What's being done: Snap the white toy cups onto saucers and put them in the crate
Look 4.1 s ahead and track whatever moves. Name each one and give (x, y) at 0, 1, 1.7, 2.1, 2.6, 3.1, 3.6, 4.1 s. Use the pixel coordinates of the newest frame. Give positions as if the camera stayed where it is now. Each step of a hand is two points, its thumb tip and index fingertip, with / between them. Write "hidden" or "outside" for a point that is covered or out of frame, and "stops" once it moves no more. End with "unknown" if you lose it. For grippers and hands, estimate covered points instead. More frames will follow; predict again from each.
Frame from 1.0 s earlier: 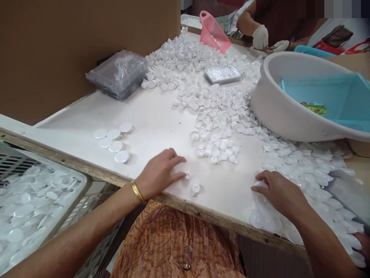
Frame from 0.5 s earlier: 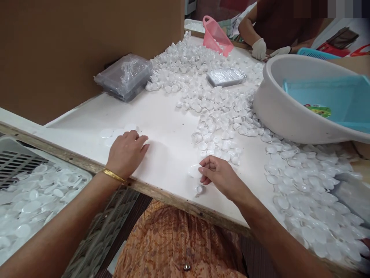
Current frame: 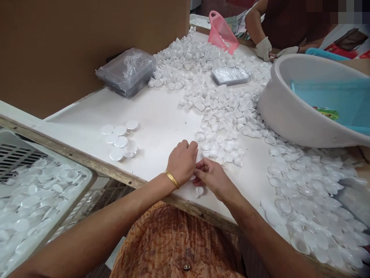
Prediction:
white toy cup: (199, 191) (199, 191) (200, 189) (188, 163) (189, 167) hidden hidden hidden
white toy saucer: (194, 177) hidden (142, 143) stops
white toy saucer: hidden hidden hidden (275, 203) (287, 181) (190, 167) hidden hidden
left hand: (194, 151)/(196, 150) (175, 141)/(170, 141) (203, 191)/(203, 184) (191, 166)/(194, 160) (186, 165)/(192, 161) (185, 164)/(190, 162) (193, 150)/(191, 151) (195, 151)/(196, 149)
right hand: (193, 170)/(196, 169) (227, 177)/(225, 171) (279, 209)/(271, 202) (276, 202)/(275, 205) (280, 176)/(285, 180) (193, 167)/(197, 169) (192, 168)/(196, 168) (191, 169)/(192, 164)

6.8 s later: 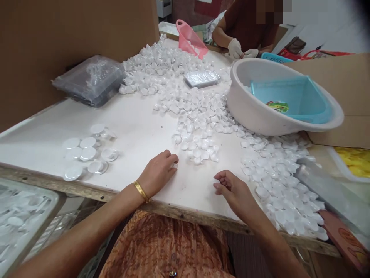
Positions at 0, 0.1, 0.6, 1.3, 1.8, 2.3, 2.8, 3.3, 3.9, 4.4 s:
white toy saucer: (217, 182) (202, 179) (166, 169) (175, 166) (173, 170) (109, 167) stops
white toy cup: hidden hidden hidden hidden hidden hidden (177, 149) (161, 165) hidden hidden
white toy saucer: hidden hidden hidden hidden hidden (241, 183) (210, 177) (172, 169) (167, 167) (154, 168)
left hand: (173, 167)/(177, 162) (169, 172)/(174, 164) (163, 175)/(166, 174) (172, 158)/(174, 151) (168, 153)/(171, 147) (160, 151)/(159, 148) (174, 161)/(177, 158) (160, 169)/(165, 161) (164, 168)/(163, 168) (168, 150)/(168, 150)
right hand: (214, 183)/(215, 181) (201, 179)/(203, 177) (171, 169)/(174, 165) (173, 171)/(174, 168) (178, 171)/(179, 169) (243, 185)/(242, 181) (212, 174)/(214, 173) (174, 168)/(177, 166) (168, 166)/(171, 163) (166, 171)/(168, 169)

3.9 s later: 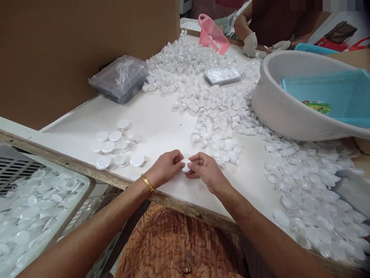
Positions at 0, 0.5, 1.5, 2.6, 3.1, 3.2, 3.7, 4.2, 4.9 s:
white toy saucer: (186, 164) (169, 166) (132, 171) stops
white toy saucer: hidden hidden (278, 217) (200, 168) (198, 171) (199, 169) (178, 164) (160, 160) (138, 151)
white toy saucer: hidden hidden hidden hidden hidden hidden hidden (268, 206) (242, 176)
left hand: (184, 165)/(182, 165) (187, 147)/(186, 147) (157, 137)/(151, 139) (193, 167)/(195, 167) (195, 163)/(193, 163) (196, 153)/(195, 153) (199, 154)/(200, 153) (163, 145)/(158, 147) (213, 158)/(213, 153)
right hand: (188, 164)/(190, 161) (185, 168)/(187, 166) (278, 217)/(273, 210) (207, 174)/(201, 175) (204, 180)/(196, 180) (204, 180)/(196, 179) (204, 179)/(196, 178) (260, 207)/(254, 203) (244, 177)/(244, 178)

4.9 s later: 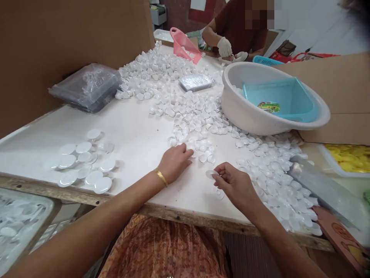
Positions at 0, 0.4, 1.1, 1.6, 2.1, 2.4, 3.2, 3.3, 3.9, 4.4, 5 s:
white toy cup: (191, 157) (174, 168) hidden hidden hidden hidden hidden hidden hidden hidden hidden
white toy saucer: (212, 175) (198, 167) (160, 170) (162, 172) (161, 169) (160, 168) (113, 160) stops
white toy cup: hidden hidden hidden hidden hidden hidden hidden hidden hidden (171, 170) (165, 174)
white toy saucer: hidden hidden hidden hidden hidden hidden (206, 186) (206, 186) (219, 189) (185, 168) (169, 166)
left hand: (189, 161)/(189, 156) (170, 163)/(167, 173) (162, 165)/(161, 170) (162, 149)/(163, 150) (167, 157)/(170, 153) (155, 151)/(159, 149) (195, 159)/(196, 159) (197, 163)/(199, 160) (198, 167)/(204, 166) (165, 162)/(168, 164) (170, 168)/(167, 166)
right hand: (214, 175)/(216, 176) (200, 171)/(198, 171) (170, 175)/(166, 176) (172, 178)/(165, 177) (174, 179)/(166, 176) (183, 178)/(176, 173) (210, 187)/(212, 187) (212, 186)/(213, 187) (222, 190)/(224, 194) (189, 172)/(185, 174) (179, 176)/(172, 173)

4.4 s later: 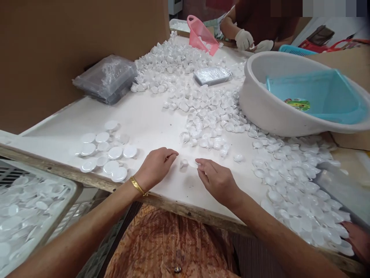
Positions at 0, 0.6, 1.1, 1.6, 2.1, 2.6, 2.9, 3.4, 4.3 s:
white toy cup: (184, 164) (177, 168) hidden hidden hidden hidden (152, 167) stops
white toy saucer: (198, 164) (182, 161) (182, 167) hidden hidden hidden (149, 165) stops
white toy saucer: hidden hidden hidden hidden hidden (271, 206) (264, 202) (262, 201) (196, 165)
left hand: (178, 156)/(180, 159) (182, 163)/(179, 160) (180, 169)/(178, 166) (185, 149)/(185, 148) (183, 150)/(187, 146) (186, 152)/(186, 149) (219, 158)/(220, 147) (217, 160)/(218, 156) (191, 167)/(190, 168)
right hand: (202, 169)/(199, 171) (191, 172)/(185, 168) (191, 177)/(181, 172) (190, 176)/(183, 173) (193, 177)/(183, 171) (279, 204)/(272, 199) (270, 201)/(264, 199) (263, 203)/(263, 201) (197, 164)/(201, 161)

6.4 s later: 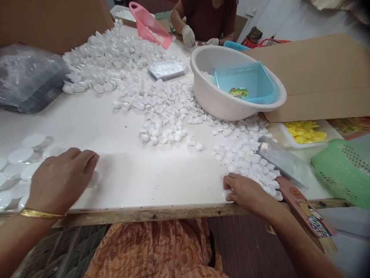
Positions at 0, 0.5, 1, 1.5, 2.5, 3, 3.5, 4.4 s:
white toy cup: (199, 147) (179, 156) (155, 167) hidden hidden hidden hidden hidden
white toy saucer: (229, 195) (207, 179) (177, 170) (151, 169) (152, 170) (152, 166) hidden hidden
left hand: (102, 155)/(101, 162) (200, 149)/(201, 151) (154, 166)/(150, 169) (145, 167)/(144, 174) (150, 168)/(143, 175) (151, 164)/(142, 169) (150, 155)/(150, 156) unknown
right hand: (231, 196)/(228, 192) (208, 177)/(208, 176) (177, 170)/(179, 166) (154, 168)/(156, 164) (153, 167)/(153, 165) (155, 165)/(157, 165) (153, 168)/(156, 168) (178, 176)/(174, 174)

